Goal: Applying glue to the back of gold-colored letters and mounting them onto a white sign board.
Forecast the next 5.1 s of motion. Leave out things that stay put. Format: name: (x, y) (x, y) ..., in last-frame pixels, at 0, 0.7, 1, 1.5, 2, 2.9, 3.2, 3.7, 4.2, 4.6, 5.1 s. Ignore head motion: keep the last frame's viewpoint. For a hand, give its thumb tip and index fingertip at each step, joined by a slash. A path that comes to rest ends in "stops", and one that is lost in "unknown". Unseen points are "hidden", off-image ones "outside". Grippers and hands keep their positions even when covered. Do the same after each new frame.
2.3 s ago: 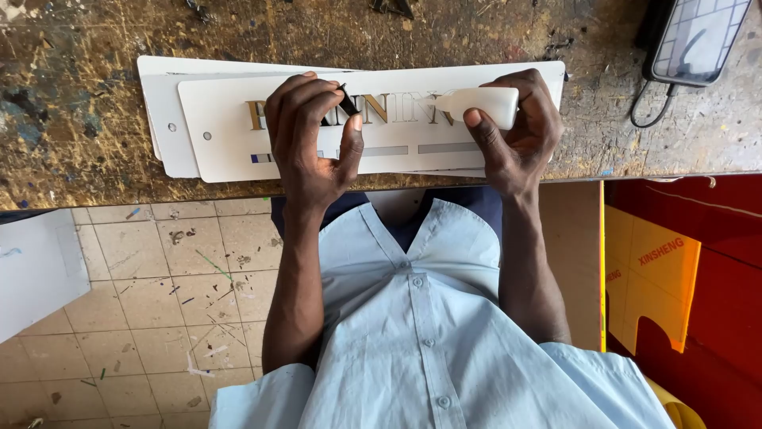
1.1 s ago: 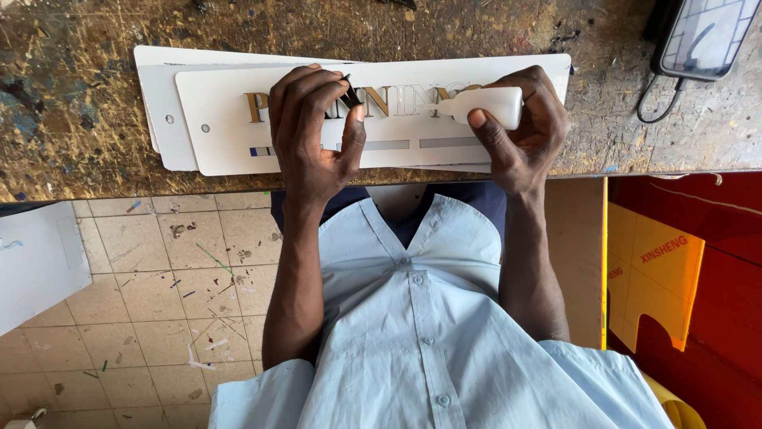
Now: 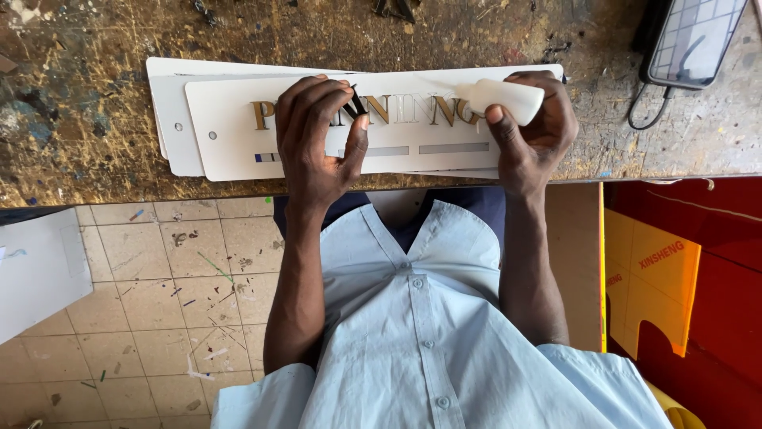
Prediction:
white plastic glue bottle: (504, 100) (517, 14) stops
shiny gold letter I: (356, 101) (372, 107) (376, 111) (372, 132) (404, 143) (421, 154) (432, 127) (406, 112) stops
left hand: (360, 114)/(351, 93) (377, 121)/(355, 87) (381, 129)/(371, 98) (359, 153)/(365, 146) (392, 147)/(394, 140) (422, 174)/(416, 169) (404, 156)/(401, 152) (397, 130)/(389, 71) (399, 124)/(395, 77) stops
right hand: (495, 111)/(513, 88) (496, 31)/outside (472, 100)/(482, 74) (408, 140)/(400, 117) (420, 138)/(413, 138) (428, 170)/(427, 139) (436, 143)/(441, 113) (407, 124)/(415, 98) (405, 121)/(407, 96) stops

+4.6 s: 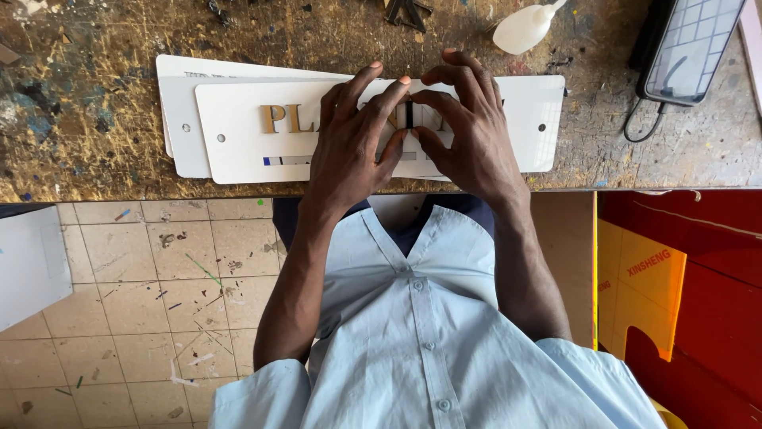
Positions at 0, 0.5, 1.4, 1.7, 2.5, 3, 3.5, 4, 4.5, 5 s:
right hand: (414, 125)/(415, 102) (414, 125)/(414, 101) (461, 115)/(455, 105) (463, 115)/(458, 106) (462, 114)/(457, 107) (462, 114)/(457, 107) (449, 119)/(437, 116) (432, 129)/(413, 124) stops

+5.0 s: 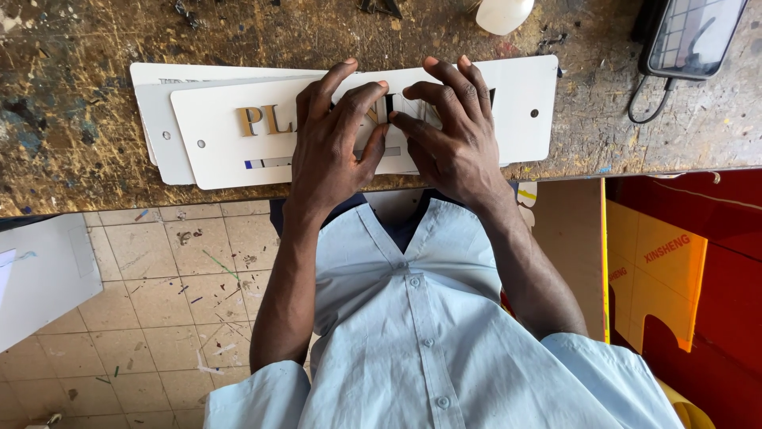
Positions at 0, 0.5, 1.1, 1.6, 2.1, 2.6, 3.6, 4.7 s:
left hand: (383, 122)/(381, 87) (381, 123)/(380, 86) (383, 120)/(380, 85) (382, 120)/(381, 85) (382, 121)/(380, 86) (382, 121)/(380, 86) (381, 122)/(380, 86) (421, 129)/(432, 88)
right hand: (411, 123)/(391, 118) (415, 123)/(407, 108) (412, 122)/(394, 116) (413, 123)/(393, 115) (413, 122)/(395, 115) (414, 123)/(392, 115) (414, 120)/(399, 113) (485, 38)/outside

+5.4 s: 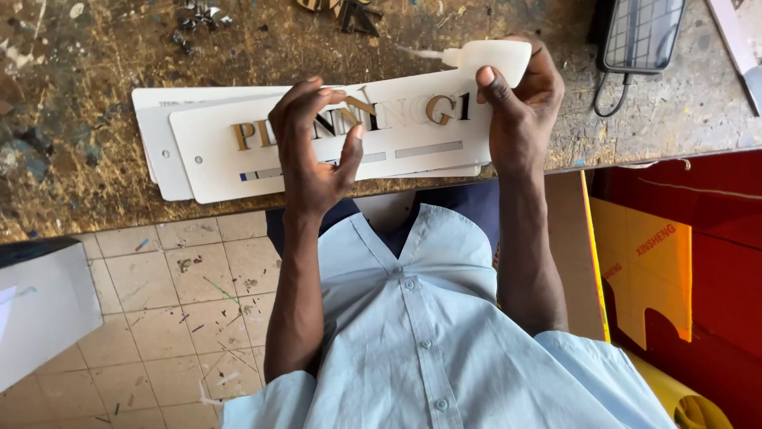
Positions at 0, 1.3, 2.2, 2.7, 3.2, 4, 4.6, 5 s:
white plastic glue bottle: (493, 61) (464, 88) (471, 91) (469, 91) (477, 97) (480, 93) (481, 88) (464, 95)
left hand: (358, 125)/(331, 97) (363, 131)/(351, 99) (362, 128)/(351, 98) (362, 129)/(352, 98) (363, 128)/(352, 99) (363, 127)/(354, 101) (360, 126)/(349, 98) (352, 125)/(342, 98)
right hand: (483, 71)/(497, 58) (458, 89)/(465, 74) (466, 92)/(470, 77) (464, 92)/(468, 79) (474, 95)/(477, 81) (479, 88)/(483, 78) (483, 86)/(487, 73) (460, 98)/(465, 83)

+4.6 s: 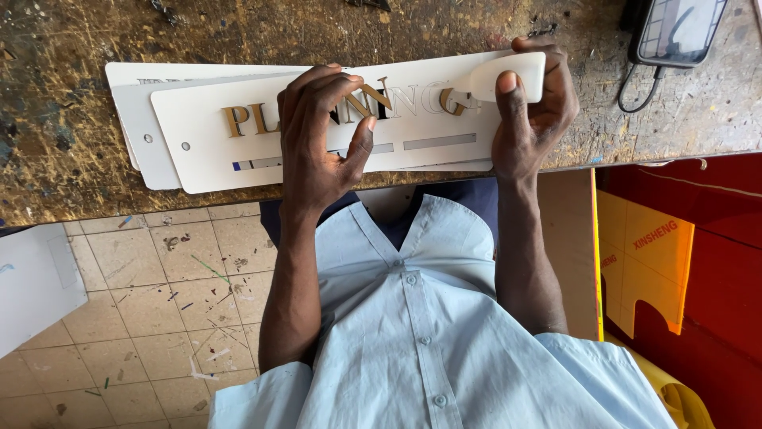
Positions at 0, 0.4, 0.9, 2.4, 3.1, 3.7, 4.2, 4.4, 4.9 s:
white plastic glue bottle: (506, 79) (486, 86) (479, 89) hidden outside stops
gold letter N: (375, 93) (369, 91) (368, 92) (400, 102) (405, 99) stops
left hand: (368, 116)/(357, 85) (360, 115)/(350, 84) (359, 115)/(349, 84) (392, 119)/(371, 64) (395, 119)/(388, 66) (395, 118)/(389, 70) stops
right hand: (512, 78)/(512, 60) (485, 91)/(487, 72) (477, 94)/(481, 72) unknown

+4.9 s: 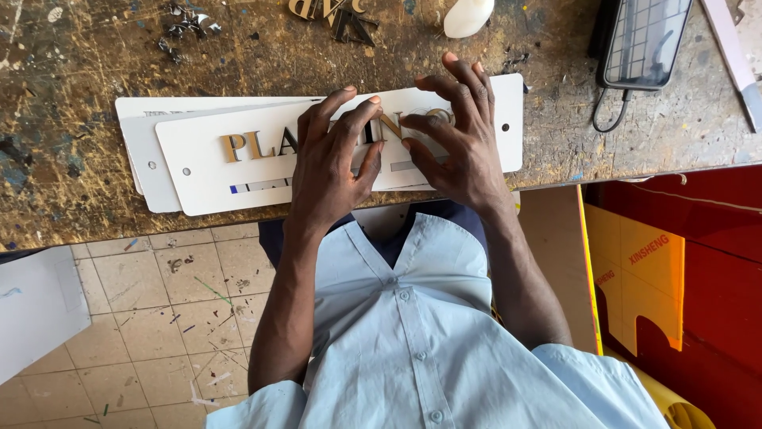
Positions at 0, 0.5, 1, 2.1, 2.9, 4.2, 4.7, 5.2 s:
right hand: (403, 136)/(402, 123) (403, 136)/(401, 133) (403, 136)/(402, 133) (424, 124)/(418, 129) (413, 137)/(399, 135) stops

